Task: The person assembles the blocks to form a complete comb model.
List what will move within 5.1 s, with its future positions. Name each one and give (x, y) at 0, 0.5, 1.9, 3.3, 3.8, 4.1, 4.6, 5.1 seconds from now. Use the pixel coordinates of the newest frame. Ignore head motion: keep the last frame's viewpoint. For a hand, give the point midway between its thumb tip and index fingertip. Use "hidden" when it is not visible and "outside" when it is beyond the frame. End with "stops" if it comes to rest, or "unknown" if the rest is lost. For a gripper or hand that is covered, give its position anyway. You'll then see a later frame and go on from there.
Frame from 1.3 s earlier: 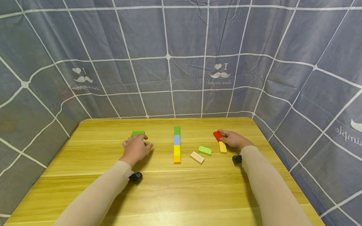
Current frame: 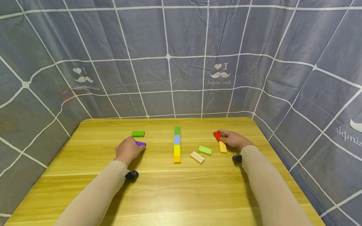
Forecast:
purple block: (140, 144) (140, 145) (140, 145) (148, 148) (156, 151) (161, 155) (169, 163) (173, 170)
left hand: (138, 146) (138, 150) (138, 149) (147, 149) (154, 153) (159, 157) (166, 165) (170, 172)

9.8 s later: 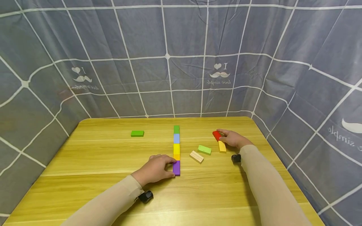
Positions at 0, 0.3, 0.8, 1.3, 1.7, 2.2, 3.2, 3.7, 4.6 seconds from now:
left hand: (174, 169) (174, 169) (174, 170) (173, 169) (171, 171) (171, 169) (134, 129) stops

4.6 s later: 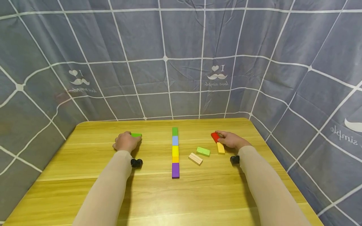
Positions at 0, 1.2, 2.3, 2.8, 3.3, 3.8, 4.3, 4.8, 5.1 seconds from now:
green block: (136, 136) (136, 136) (142, 143) (151, 154) (163, 172) (171, 184) (174, 186) stops
left hand: (133, 135) (133, 135) (138, 142) (149, 155) (161, 172) (170, 184) (173, 187) stops

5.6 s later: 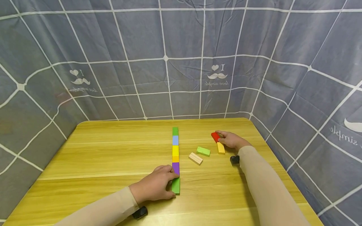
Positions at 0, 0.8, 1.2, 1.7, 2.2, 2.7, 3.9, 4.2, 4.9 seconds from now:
left hand: (175, 187) (176, 186) (177, 186) (176, 178) (175, 169) (175, 165) stops

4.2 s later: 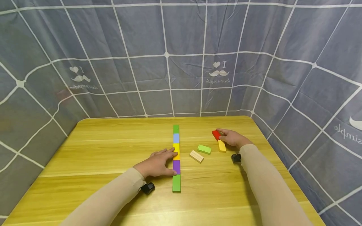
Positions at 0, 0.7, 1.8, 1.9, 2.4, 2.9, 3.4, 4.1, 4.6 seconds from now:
red block: (216, 135) (215, 133) (195, 126) (194, 125) (187, 126) (185, 128) stops
right hand: (216, 133) (213, 133) (196, 126) (194, 126) (188, 126) (186, 128) stops

